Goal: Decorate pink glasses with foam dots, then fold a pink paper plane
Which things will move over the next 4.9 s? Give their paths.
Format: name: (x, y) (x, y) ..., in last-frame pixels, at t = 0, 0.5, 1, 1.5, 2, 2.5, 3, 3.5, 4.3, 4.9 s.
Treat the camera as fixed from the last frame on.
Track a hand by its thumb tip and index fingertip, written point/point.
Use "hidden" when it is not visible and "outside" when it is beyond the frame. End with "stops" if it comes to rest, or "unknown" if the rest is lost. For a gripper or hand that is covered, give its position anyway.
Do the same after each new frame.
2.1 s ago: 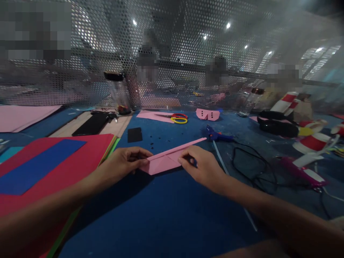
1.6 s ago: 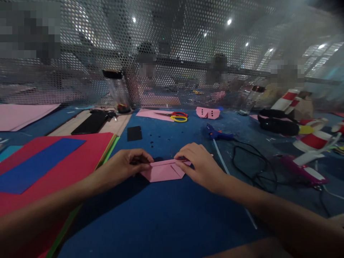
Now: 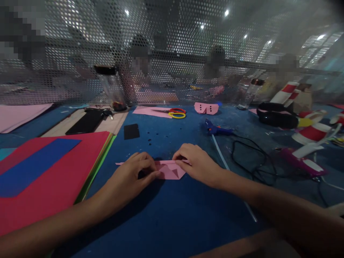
left hand: (162, 172)/(158, 176) (161, 172)/(159, 177) (162, 172)/(158, 178) (160, 172)/(155, 179) (158, 171)/(153, 179) (156, 172)/(151, 178) (157, 173)/(150, 178) (157, 172)/(149, 178) (146, 194)/(160, 185) (149, 196)/(164, 191)
right hand: (179, 160)/(175, 161) (173, 173)/(174, 174) (173, 172)/(174, 176) (170, 171)/(175, 175) (172, 172)/(175, 174) (173, 172)/(178, 174) stops

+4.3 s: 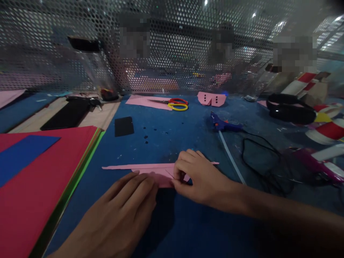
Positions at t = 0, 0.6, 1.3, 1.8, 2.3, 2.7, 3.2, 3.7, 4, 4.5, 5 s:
left hand: (141, 208)/(159, 193) (145, 212)/(164, 201) (158, 212)/(167, 198) (156, 205)/(163, 196) (160, 181)/(156, 188) (158, 183)/(157, 185) (150, 183)/(158, 181) (140, 185)/(155, 183) (142, 179)/(155, 178) (153, 165)/(157, 165) (152, 166)/(157, 166)
right hand: (176, 178)/(180, 181) (175, 180)/(180, 181) (184, 184)/(179, 179) (185, 184)/(179, 180) (184, 183)/(179, 179) (183, 184)/(179, 179) (184, 184)/(178, 179) (184, 185)/(178, 180) (185, 183)/(178, 180) (181, 164)/(179, 166) (181, 165)/(180, 166)

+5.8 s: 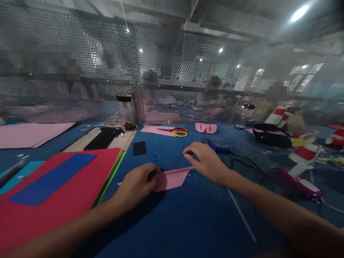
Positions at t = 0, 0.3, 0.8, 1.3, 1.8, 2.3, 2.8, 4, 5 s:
folded pink paper: (169, 179) (167, 178) (164, 173) (164, 165) (159, 152) (154, 145) (156, 146) (160, 150) (161, 150)
red and yellow scissors: (174, 131) (174, 131) (174, 131) (181, 127) (204, 133) (199, 162) (193, 167) (189, 170) (189, 171)
left hand: (155, 176)/(160, 177) (155, 175)/(159, 176) (152, 170)/(154, 173) (150, 165)/(152, 168) (151, 154)/(151, 157) (147, 149)/(147, 152) (148, 150)/(149, 153) (151, 154)/(152, 156) (152, 154)/(152, 156)
right hand: (185, 155)/(184, 155) (185, 130)/(184, 130) (179, 134)/(179, 130) (184, 131)/(187, 131) (197, 148)/(196, 145) (195, 170)/(201, 171) (192, 176)/(198, 176) (190, 180)/(196, 180) (190, 181)/(195, 181)

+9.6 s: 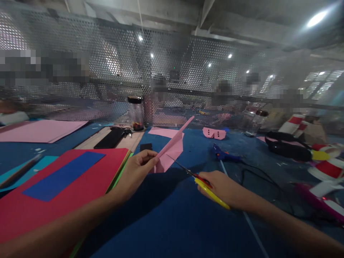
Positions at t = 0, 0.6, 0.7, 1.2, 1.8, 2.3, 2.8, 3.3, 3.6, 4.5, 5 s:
folded pink paper: (169, 154) (169, 154) (169, 154) (168, 154) (164, 149) (173, 160) (174, 168) (180, 182) (178, 195) (181, 199) (179, 199)
red and yellow scissors: (197, 178) (198, 178) (198, 178) (198, 178) (206, 177) (190, 145) (176, 140) stops
left hand: (160, 157)/(160, 160) (160, 158)/(161, 160) (160, 158)/(161, 160) (160, 158)/(160, 160) (157, 152)/(157, 155) (164, 162)/(165, 165) (167, 167)/(167, 168) (174, 181)/(170, 181) (174, 189)/(171, 190) (174, 197)/(179, 203) (174, 199)/(177, 206)
right hand: (200, 186)/(204, 190) (202, 186)/(204, 190) (202, 186)/(204, 190) (203, 187)/(205, 190) (207, 183)/(210, 186) (186, 146)/(190, 143) (190, 133)/(188, 132) (199, 186)/(195, 180) (188, 212)/(190, 201) (188, 208)/(191, 205) (187, 204)/(189, 205)

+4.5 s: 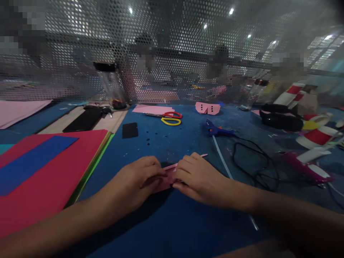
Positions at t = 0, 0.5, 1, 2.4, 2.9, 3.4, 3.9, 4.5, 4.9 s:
right hand: (176, 186)/(179, 182) (175, 183)/(177, 183) (174, 186)/(176, 183) (175, 180)/(176, 182) (175, 180)/(177, 183) (175, 179)/(178, 181) (177, 178)/(179, 181) stops

